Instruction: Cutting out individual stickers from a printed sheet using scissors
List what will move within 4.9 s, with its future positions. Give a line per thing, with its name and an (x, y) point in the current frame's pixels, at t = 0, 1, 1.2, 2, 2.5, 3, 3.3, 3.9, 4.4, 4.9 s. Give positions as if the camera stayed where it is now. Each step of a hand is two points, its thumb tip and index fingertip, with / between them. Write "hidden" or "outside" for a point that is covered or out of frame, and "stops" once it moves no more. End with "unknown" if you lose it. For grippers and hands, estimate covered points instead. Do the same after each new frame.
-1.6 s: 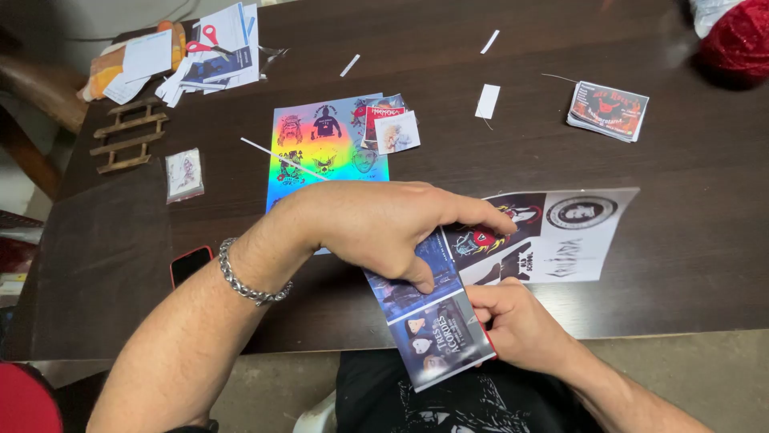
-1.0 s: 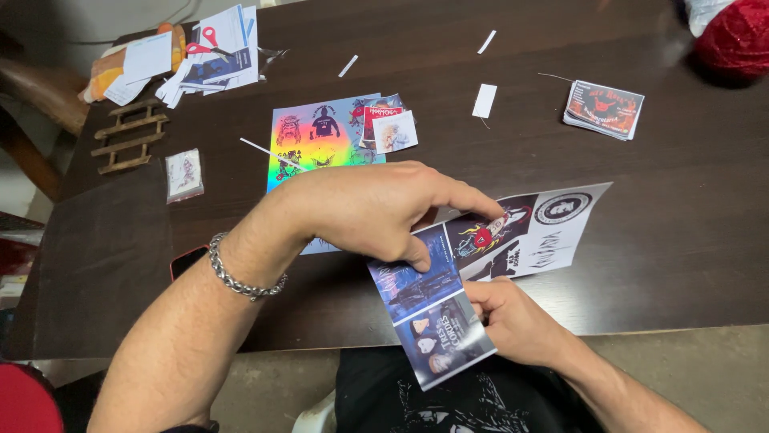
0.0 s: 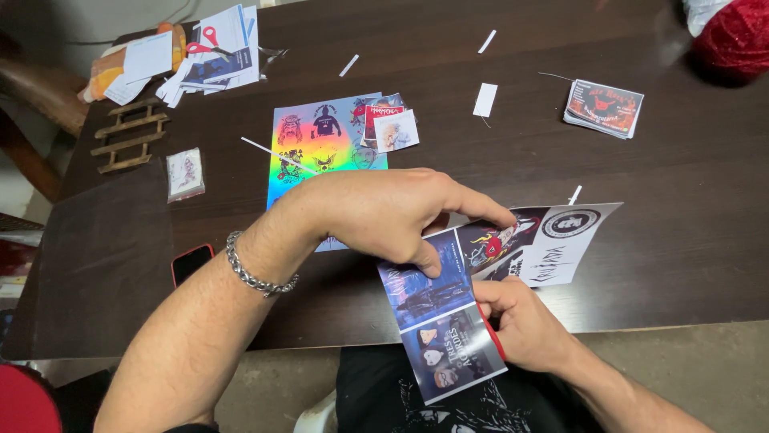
red-handled scissors: (488, 325) (486, 329) (483, 316) (481, 309) (476, 298) (510, 253) (493, 224) (525, 211) (497, 229) (466, 250)
blue Cruzada sticker: (427, 280) (425, 279) (426, 280) (428, 280) (428, 281) (384, 218) (437, 247) (470, 209) (448, 224) (389, 211)
Tres Acordes sticker: (452, 352) (448, 351) (449, 352) (449, 352) (445, 352) (420, 258) (472, 298) (426, 251) (411, 247) (328, 240)
white printed sticker sheet: (535, 247) (530, 241) (530, 244) (526, 245) (521, 247) (501, 222) stops
left hand: (429, 272)/(513, 225) (428, 271)/(508, 223) (429, 272)/(507, 226) (431, 272)/(506, 225) (429, 274)/(501, 226) (381, 210)/(414, 151) (440, 239)/(472, 142) (424, 257)/(418, 268) (461, 295)/(426, 248) (398, 227)/(404, 269)
right hand: (454, 329)/(452, 332) (447, 331)/(447, 329) (451, 326)/(442, 323) (449, 319)/(442, 315) (443, 316)/(435, 305) (481, 274)/(485, 252) (459, 250)/(472, 213) (478, 210)/(503, 197) (451, 240)/(469, 228) (437, 273)/(441, 252)

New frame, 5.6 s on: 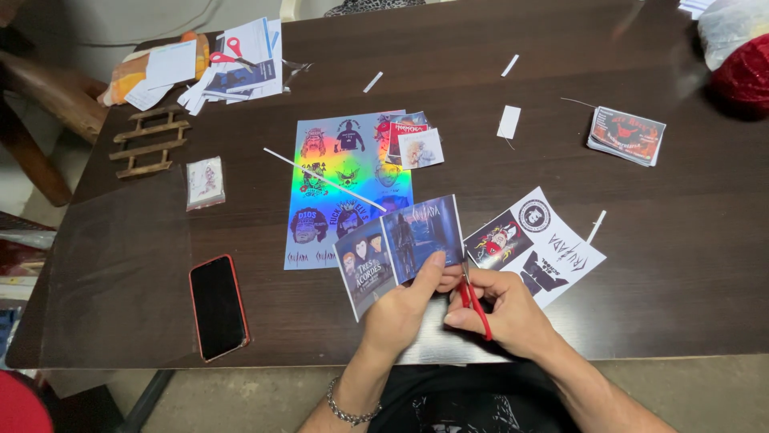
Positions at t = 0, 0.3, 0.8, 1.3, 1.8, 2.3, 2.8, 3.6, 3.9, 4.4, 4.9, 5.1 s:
red-handled scissors: (469, 292) (471, 294) (471, 295) (478, 301) (478, 291) (482, 287) (485, 288) (488, 290) (487, 292) (490, 293) (486, 274) (513, 246)
blue Cruzada sticker: (423, 237) (425, 239) (427, 240) (437, 247) (436, 238) (444, 241) (445, 247) (448, 253) stops
Tres Acordes sticker: (365, 266) (366, 269) (371, 274) (368, 289) (367, 260) (376, 259) (376, 261) (380, 265) (380, 266) (383, 267) (379, 263) (381, 260)
left hand: (437, 257)/(434, 250) (439, 257)/(438, 255) (438, 257)/(448, 270) (432, 275)/(423, 262) (392, 264)/(394, 283) (399, 264)/(403, 287) (402, 270)/(404, 288) (405, 276)/(406, 290) (404, 276)/(405, 292) (407, 280)/(406, 292) (403, 275)/(403, 285) (404, 276)/(403, 278)
right hand: (445, 317)/(443, 293) (447, 319)/(443, 292) (445, 315)/(450, 305) (447, 319)/(456, 316) (448, 307)/(457, 315) (452, 300)/(463, 310) (453, 300)/(463, 309) (454, 298)/(460, 303) (454, 296)/(459, 304) (453, 295)/(450, 293) (462, 294)/(459, 295) (509, 249)/(484, 229)

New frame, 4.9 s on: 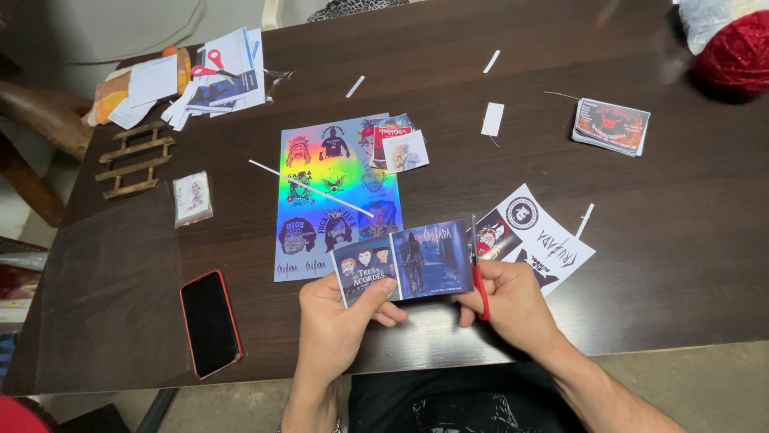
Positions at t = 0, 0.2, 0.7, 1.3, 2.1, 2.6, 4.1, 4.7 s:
red-handled scissors: (477, 274) (501, 245) (494, 241) (511, 258) (464, 295) (463, 298) (456, 294) (456, 290)
blue Cruzada sticker: (433, 260) (435, 261) (453, 297) (433, 258) (410, 243) stops
Tres Acordes sticker: (367, 271) (369, 267) (434, 246) (486, 224) (476, 224) (473, 224) (475, 229) (477, 231)
left hand: (391, 281)/(392, 291) (392, 282)/(392, 284) (420, 256)/(390, 222) (435, 261)/(443, 272) (429, 254)/(433, 262) (424, 256)/(430, 259) (420, 257)/(418, 282) (422, 266)/(420, 275)
right hand: (454, 296)/(450, 297) (497, 248)/(474, 229) (453, 272)/(459, 216) (468, 255)/(473, 236) (444, 322)/(436, 301) (443, 327)/(435, 304) (429, 314)/(433, 305) (427, 314)/(428, 303)

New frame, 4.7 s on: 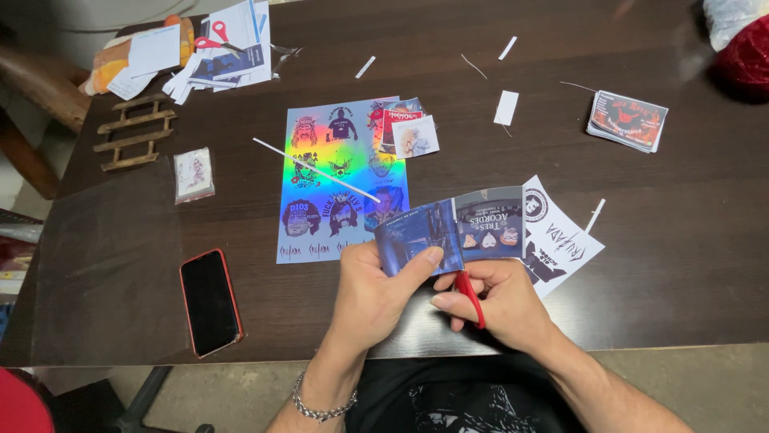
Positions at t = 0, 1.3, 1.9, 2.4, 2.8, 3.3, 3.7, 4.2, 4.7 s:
red-handled scissors: (464, 283) (469, 292) (468, 287) (491, 295) (502, 290) (504, 295) (502, 298) (502, 299) (549, 273)
blue Cruzada sticker: (419, 239) (425, 261) (429, 270) (446, 275) (462, 284) (466, 289) (463, 292) (462, 290) (425, 231)
Tres Acordes sticker: (490, 224) (488, 234) (483, 242) (502, 251) (514, 247) (521, 254) (519, 256) (518, 255) (449, 157)
left hand: (432, 257)/(429, 266) (431, 246)/(419, 272) (440, 243)/(466, 238) (463, 256)/(490, 245) (477, 265)/(509, 250) (480, 275)/(517, 253) (475, 272)/(516, 254) (477, 272)/(516, 252) (421, 215)/(421, 132)
right hand: (434, 306)/(435, 295) (438, 300)/(454, 319) (445, 317)/(446, 315) (486, 321)/(461, 324) (471, 320)/(472, 311) (479, 316)/(486, 321) (472, 317)/(486, 324) (469, 314)/(488, 325) (516, 297)/(517, 278)

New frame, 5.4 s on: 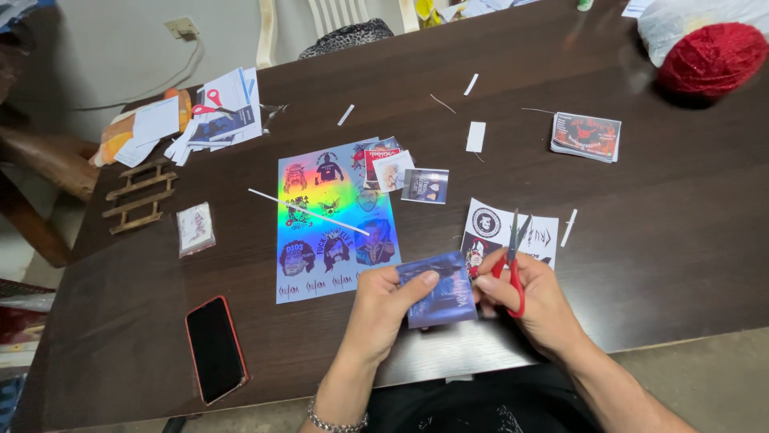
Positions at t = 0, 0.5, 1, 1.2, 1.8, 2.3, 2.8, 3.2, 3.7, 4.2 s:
red-handled scissors: (509, 263) (478, 302) (510, 268) (498, 277) (519, 272) (500, 260) (476, 315) (477, 315) (480, 320) (482, 329)
blue Cruzada sticker: (437, 290) (436, 292) (449, 298) (448, 309) (439, 312) (438, 317) (439, 311) (440, 311) (446, 313) (447, 315)
left hand: (435, 277)/(440, 283) (434, 278)/(434, 294) (446, 287)/(444, 301) (445, 287)/(443, 275) (451, 283)/(451, 294) (450, 289)/(451, 297) (448, 279)/(448, 287) (449, 279)/(449, 290) (453, 282)/(453, 292) (452, 284)/(454, 294)
right hand: (479, 278)/(484, 280) (451, 322)/(446, 316) (471, 286)/(480, 262) (463, 295)/(473, 271) (484, 288)/(486, 274) (477, 275)/(471, 271) (447, 336)/(443, 328) (448, 334)/(451, 333) (454, 334)/(448, 332) (468, 334)/(458, 338)

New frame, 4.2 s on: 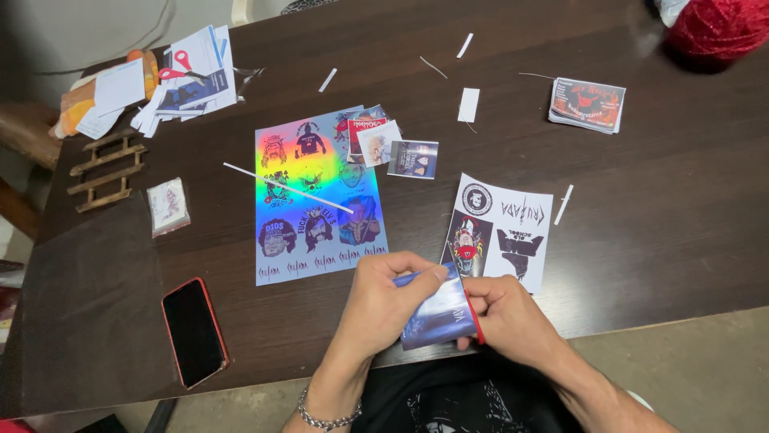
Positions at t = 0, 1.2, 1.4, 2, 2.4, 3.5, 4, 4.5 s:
red-handled scissors: (473, 316) (523, 267) (537, 255) (519, 278) (610, 279) (577, 254) (500, 251) (459, 293)
blue Cruzada sticker: (436, 308) (455, 299) (467, 285) (466, 312) (388, 188) (362, 153) stops
Tres Acordes sticker: (412, 159) (412, 159) (412, 159) (412, 159) (412, 159) (434, 180) (419, 232) (413, 232)
left hand: (442, 272)/(444, 283) (436, 270)/(440, 274) (443, 295)/(441, 316) (448, 322)/(449, 341) (364, 205)/(363, 236) (453, 180)/(451, 176) (438, 255)/(436, 276) (436, 251)/(443, 266)
right hand: (458, 321)/(448, 326) (476, 286)/(490, 263) (491, 267)/(506, 251) (497, 311)/(491, 298) (562, 287)/(560, 286) (532, 270)/(541, 241) (465, 274)/(469, 255) (435, 319)/(440, 302)

